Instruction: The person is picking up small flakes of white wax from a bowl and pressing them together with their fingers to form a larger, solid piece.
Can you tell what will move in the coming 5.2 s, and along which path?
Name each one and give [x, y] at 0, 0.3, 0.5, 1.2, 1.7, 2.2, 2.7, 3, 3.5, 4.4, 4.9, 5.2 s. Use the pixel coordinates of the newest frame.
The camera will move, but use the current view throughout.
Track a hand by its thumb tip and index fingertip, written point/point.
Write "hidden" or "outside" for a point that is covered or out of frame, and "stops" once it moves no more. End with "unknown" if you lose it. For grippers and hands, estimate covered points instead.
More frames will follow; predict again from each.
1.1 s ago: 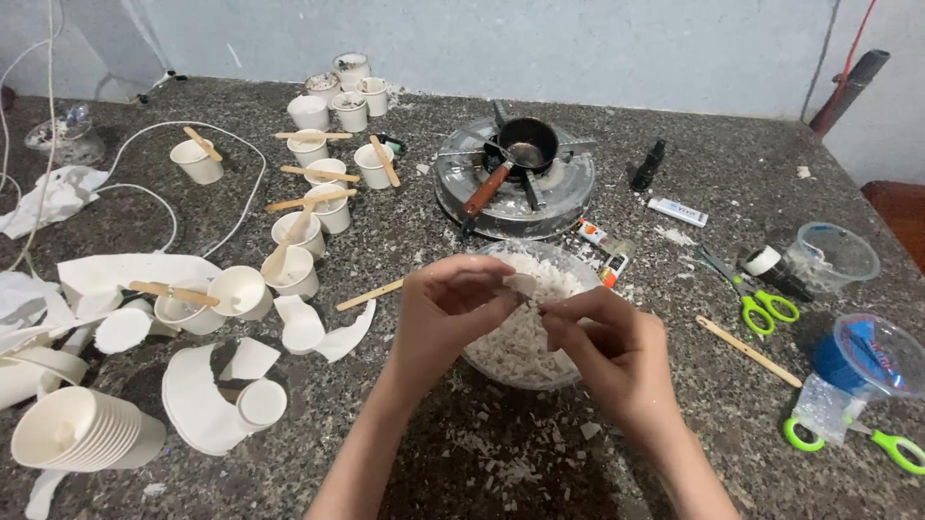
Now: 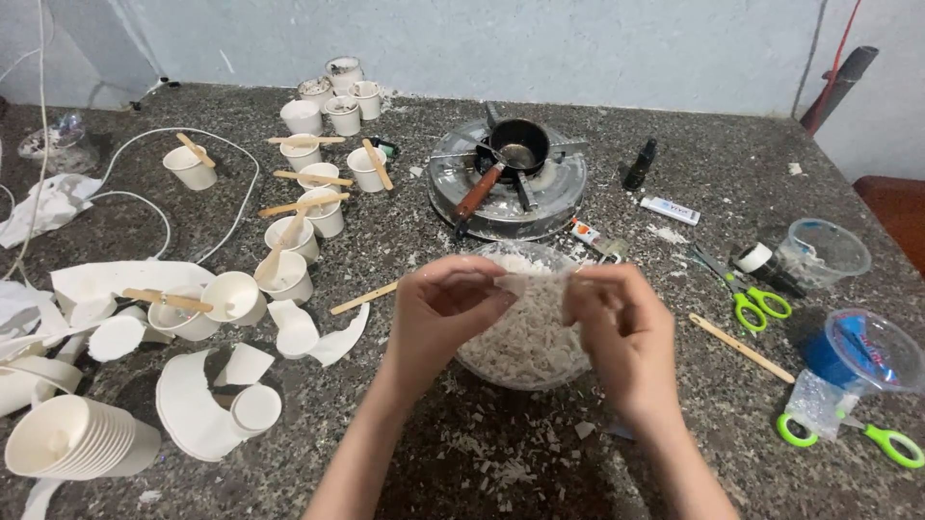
small white wax piece: [512, 285] [513, 286] [512, 283] [511, 281] [508, 277] [516, 282] [516, 285] [507, 275] [499, 267] [504, 279] [525, 291] [521, 299]
small dark metal blade: [568, 277] [533, 290] [531, 293] [531, 285] [533, 287] [526, 292] [535, 285] [525, 292] [546, 277] [552, 286] [550, 285] [532, 294]
left hand: [522, 302]/[512, 275] [524, 297]/[517, 275] [511, 292]/[510, 282] [513, 294]/[514, 278] [508, 288]/[509, 262] [513, 298]/[514, 267] [509, 302]/[515, 273] [501, 290]/[503, 254] [510, 297]/[503, 249] [513, 299]/[504, 241] [528, 313]/[526, 295] [526, 312]/[515, 242]
right hand: [580, 287]/[568, 274] [548, 308]/[534, 296] [546, 309]/[535, 305] [551, 301]/[538, 299] [549, 305]/[542, 303] [541, 310]/[534, 301] [551, 304]/[540, 289] [541, 313]/[529, 302] [558, 296]/[548, 287] [565, 299]/[548, 290] [567, 301]/[561, 307] [547, 308]/[540, 328]

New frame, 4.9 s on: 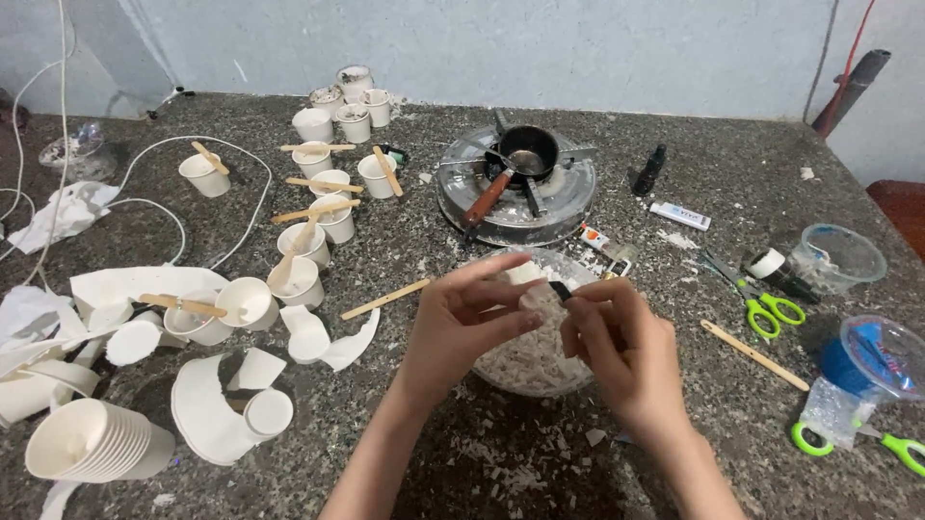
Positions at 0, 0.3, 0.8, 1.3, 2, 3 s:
small dark metal blade: [561, 290] [543, 300] [558, 290] [568, 289] [541, 303] [547, 300]
left hand: [539, 318]/[537, 300] [537, 317]/[525, 247] [533, 310]/[525, 246] [531, 308]/[535, 282] [538, 308]/[548, 286] [544, 309]/[538, 259]
right hand: [577, 306]/[572, 312] [558, 313]/[550, 333] [573, 306]/[569, 310] [579, 307]/[576, 311] [554, 320]/[547, 324] [560, 318]/[551, 325]

